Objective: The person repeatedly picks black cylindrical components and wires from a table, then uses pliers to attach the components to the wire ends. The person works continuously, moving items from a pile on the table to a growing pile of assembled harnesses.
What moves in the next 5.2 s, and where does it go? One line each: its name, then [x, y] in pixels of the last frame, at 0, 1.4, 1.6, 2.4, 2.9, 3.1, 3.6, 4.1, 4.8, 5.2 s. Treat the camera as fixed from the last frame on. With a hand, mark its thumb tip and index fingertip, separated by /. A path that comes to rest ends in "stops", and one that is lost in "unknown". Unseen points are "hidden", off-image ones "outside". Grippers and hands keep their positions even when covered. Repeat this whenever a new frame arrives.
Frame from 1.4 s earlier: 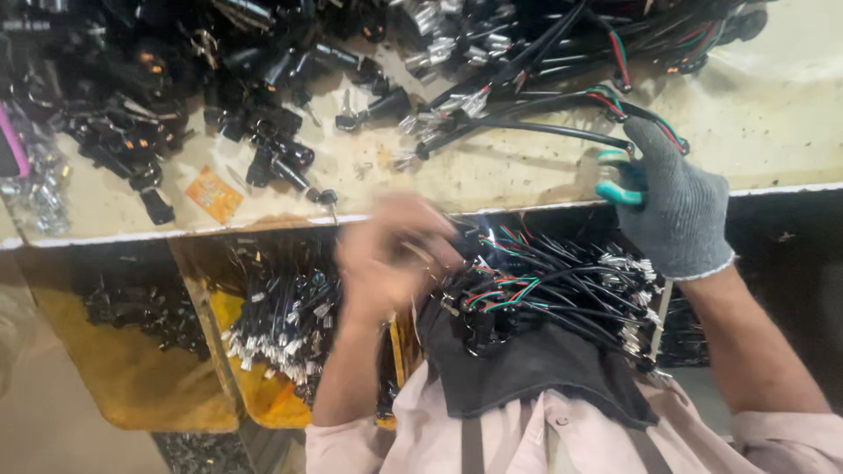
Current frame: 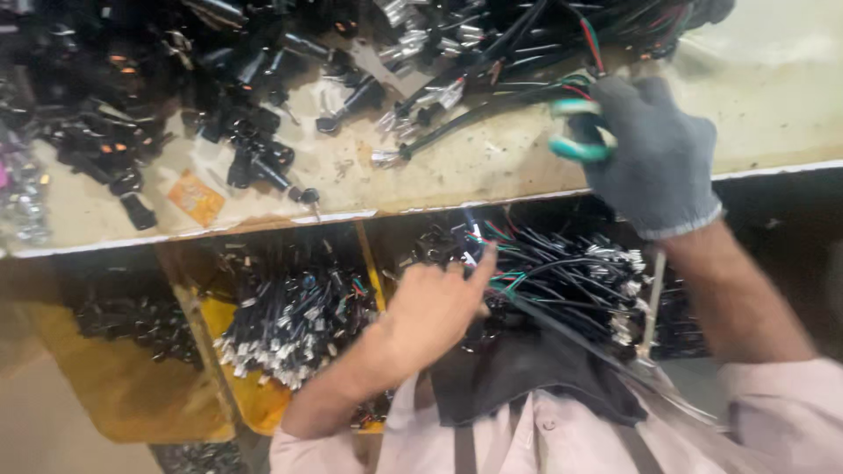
teal-handled pliers: [582, 132] [710, 206] [778, 229] [538, 179] [582, 146] [658, 185] [546, 305] [707, 243] [562, 101] [654, 123]
black cable with colored wires: [487, 109] [442, 223] [460, 228] hidden hidden hidden hidden hidden hidden hidden
black cable with colored wires: hidden hidden hidden [518, 49] [524, 48] [534, 56] [528, 109] [531, 111] [633, 314] hidden
black cylindrical component: [356, 101] [512, 274] [527, 284] hidden hidden hidden hidden hidden hidden hidden
black cylindrical component: hidden hidden hidden hidden [518, 127] [498, 177] [524, 237] [520, 243] hidden hidden
left hand: [491, 290]/[501, 231] [528, 293]/[526, 249] [540, 298]/[539, 253] [353, 80]/[350, 49] [501, 145]/[502, 111] [497, 208]/[500, 160] [521, 247]/[532, 224] [530, 258]/[532, 232] [497, 309]/[515, 260] [301, 175]/[273, 153]
right hand: [565, 136]/[587, 128] [609, 231]/[610, 221] [631, 235]/[639, 225] [551, 190]/[554, 167] [578, 157]/[589, 139] [608, 189]/[602, 197] [543, 278]/[534, 253] [585, 235]/[598, 221] [569, 88]/[583, 67] [623, 121]/[647, 106]

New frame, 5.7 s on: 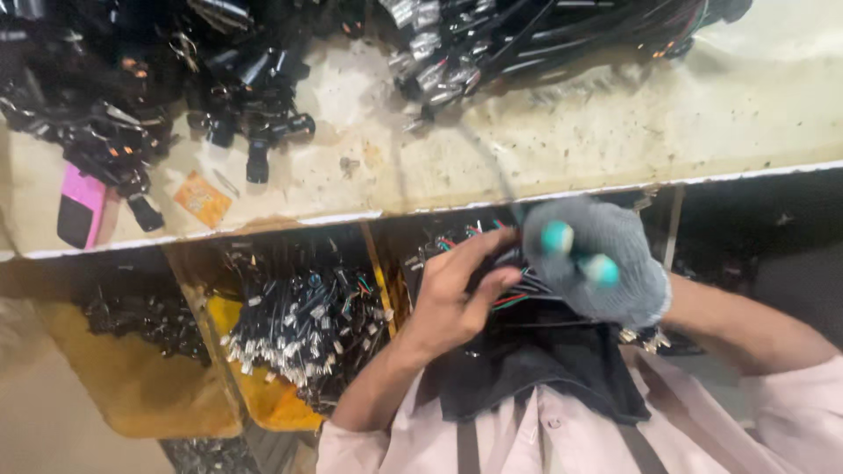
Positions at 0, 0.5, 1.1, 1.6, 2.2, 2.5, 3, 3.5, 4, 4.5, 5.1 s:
teal-handled pliers: [577, 254] [795, 244] outside [577, 45] [551, 122] [670, 119] [656, 190] [629, 156] [751, 254] [606, 165] [605, 163]
black cable with colored wires: [487, 161] [470, 154] [561, 262] hidden hidden hidden hidden hidden hidden hidden hidden
black cable with colored wires: hidden hidden hidden hidden [480, 154] [551, 169] [533, 174] [531, 152] [459, 203] [522, 250] hidden
black cable with colored wires: hidden hidden hidden hidden hidden [546, 117] [526, 127] stops
black cable with colored wires: hidden hidden hidden hidden [468, 68] [586, 82] [570, 87] stops
black cylindrical component: hidden hidden hidden hidden [249, 79] [213, 111] [528, 240] [526, 236] [524, 257] [595, 323] hidden
left hand: [511, 264]/[510, 230] [516, 279]/[526, 250] [503, 295]/[497, 245] unknown
right hand: [535, 270]/[528, 260] [591, 263]/[588, 254] outside unknown

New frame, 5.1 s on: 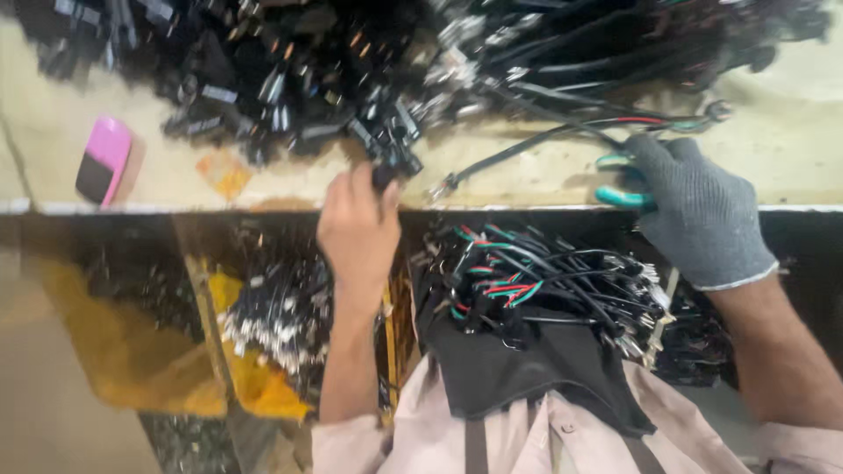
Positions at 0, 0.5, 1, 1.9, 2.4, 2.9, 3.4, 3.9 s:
teal-handled pliers: [622, 182] [687, 175] [639, 206] [631, 302] [796, 295] [623, 196] [686, 163] outside
black cable with colored wires: [566, 118] [585, 126] [557, 124] [462, 206] [476, 206] hidden hidden hidden
black cable with colored wires: [533, 140] [533, 140] [533, 140] [533, 140] [533, 140] [539, 144] [582, 109] [480, 194]
black cylindrical component: [383, 178] [503, 251] [516, 228] [525, 270] [534, 275] hidden hidden hidden
black cylindrical component: hidden [408, 161] [408, 161] [408, 161] [408, 161] [401, 158] [536, 239] [553, 262]
left hand: [396, 180]/[361, 160] [512, 236]/[520, 243] [520, 233]/[530, 207] [549, 276]/[552, 250] [555, 283]/[554, 257] [403, 195]/[436, 159] [531, 239]/[554, 219] [557, 270]/[566, 246]
right hand: [637, 187]/[637, 141] [684, 187]/[689, 155] [640, 207]/[649, 184] [576, 293]/[591, 277] [707, 292]/[697, 287] [628, 170]/[632, 154] [625, 184]/[647, 161] [660, 285]/[664, 264]

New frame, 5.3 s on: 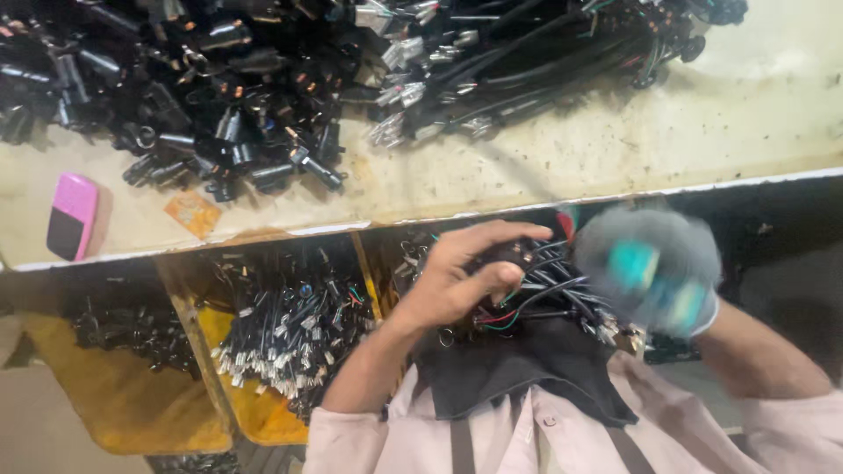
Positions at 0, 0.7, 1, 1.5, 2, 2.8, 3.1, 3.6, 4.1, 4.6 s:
teal-handled pliers: [656, 284] [675, 150] [574, 155] [473, 160] [542, 146] [602, 205] [565, 193] [568, 293] [737, 249] [623, 151]
black cable with colored wires: [514, 169] [476, 201] [587, 332] hidden hidden hidden hidden hidden hidden hidden
black cable with colored wires: hidden hidden hidden hidden [478, 82] [511, 85] [504, 93] [502, 110] [455, 236] hidden
black cylindrical component: [514, 254] [526, 283] [489, 303] hidden hidden hidden hidden hidden hidden hidden
black cylindrical component: hidden hidden hidden hidden [340, 158] [398, 258] [461, 261] [506, 258] [510, 293] hidden
left hand: [509, 271]/[523, 236] [528, 304]/[533, 240] [486, 305]/[471, 276] [349, 113]/[307, 107] [355, 188]/[346, 156] [388, 261]/[388, 213] [485, 247]/[487, 234] [515, 262]/[522, 230] [539, 309]/[532, 254] [433, 261]/[453, 225]
right hand: [586, 237]/[583, 231] [613, 179]/[614, 188] unknown

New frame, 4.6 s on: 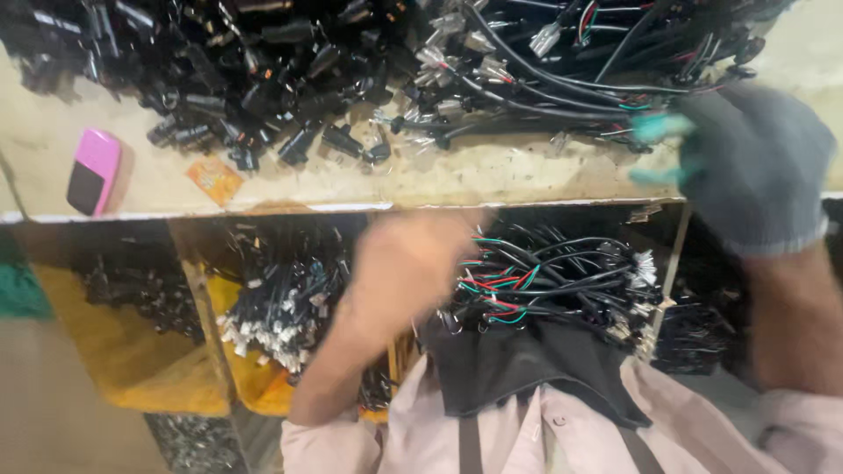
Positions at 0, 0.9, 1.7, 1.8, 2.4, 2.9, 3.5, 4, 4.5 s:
teal-handled pliers: [664, 150] [611, 193] [555, 307] [589, 278] [784, 282] [602, 277] [718, 195] [587, 197] [586, 200]
black cable with colored wires: hidden [523, 134] [449, 211] [429, 224] [468, 244] [450, 238] [462, 275] hidden hidden
black cable with colored wires: hidden hidden hidden hidden hidden hidden hidden [516, 138] [527, 157]
black cylindrical component: [344, 141] [485, 251] [519, 235] [518, 243] [519, 273] [532, 274] hidden hidden hidden
left hand: [454, 247]/[477, 212] [499, 246]/[506, 247] [528, 248]/[540, 226] [530, 252]/[538, 223] [531, 291]/[539, 261] [543, 280]/[547, 239] [532, 302]/[566, 250] [398, 97]/[362, 77] [493, 234]/[492, 190]
right hand: [647, 137]/[667, 113] [627, 200]/[626, 162] [557, 270]/[550, 248] [556, 266]/[548, 250] [713, 290]/[686, 298] [574, 259]/[577, 235] [616, 204]/[644, 183] [611, 208]/[614, 175] [609, 214]/[617, 187]

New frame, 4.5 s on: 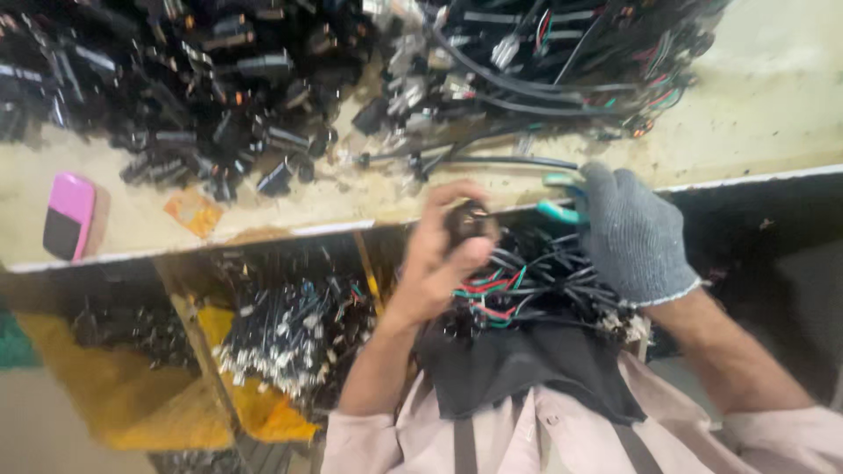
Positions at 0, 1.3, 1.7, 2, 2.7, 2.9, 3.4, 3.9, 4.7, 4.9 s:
teal-handled pliers: [562, 198] [529, 158] [532, 227] [602, 154] [723, 230] [614, 176] [556, 206] [594, 297] [534, 158] [480, 192]
black cable with colored wires: [501, 161] [593, 348] hidden hidden hidden hidden hidden hidden hidden hidden
black cable with colored wires: hidden [466, 126] [462, 163] [467, 151] [432, 250] [617, 308] hidden hidden hidden hidden
black cable with colored wires: hidden hidden hidden hidden hidden [499, 122] [476, 175] [436, 209] hidden hidden
bunch of black cables: hidden hidden hidden hidden [529, 88] [529, 88] [529, 88] [529, 88] [494, 96] [457, 126]
black cylindrical component: [371, 116] [371, 116] [360, 115] [494, 243] [504, 284] hidden hidden hidden hidden hidden
black cylindrical component: hidden hidden hidden hidden hidden hidden [318, 104] [503, 254] hidden hidden
left hand: [470, 240]/[466, 197] [486, 306]/[481, 273] [377, 122]/[347, 104] [500, 247]/[500, 211] [531, 292]/[527, 251] [489, 307]/[499, 246] [359, 109]/[315, 81] [525, 255]/[529, 228] [460, 273]/[446, 244] [298, 170]/[261, 152]
right hand: [585, 209]/[590, 182] [536, 149]/[556, 119] [557, 222]/[553, 200] [554, 193]/[558, 171] [592, 242]/[589, 227] [584, 182]/[585, 149] [574, 195]/[569, 172] [552, 276]/[543, 263] [547, 148]/[545, 133] [513, 175]/[509, 162]

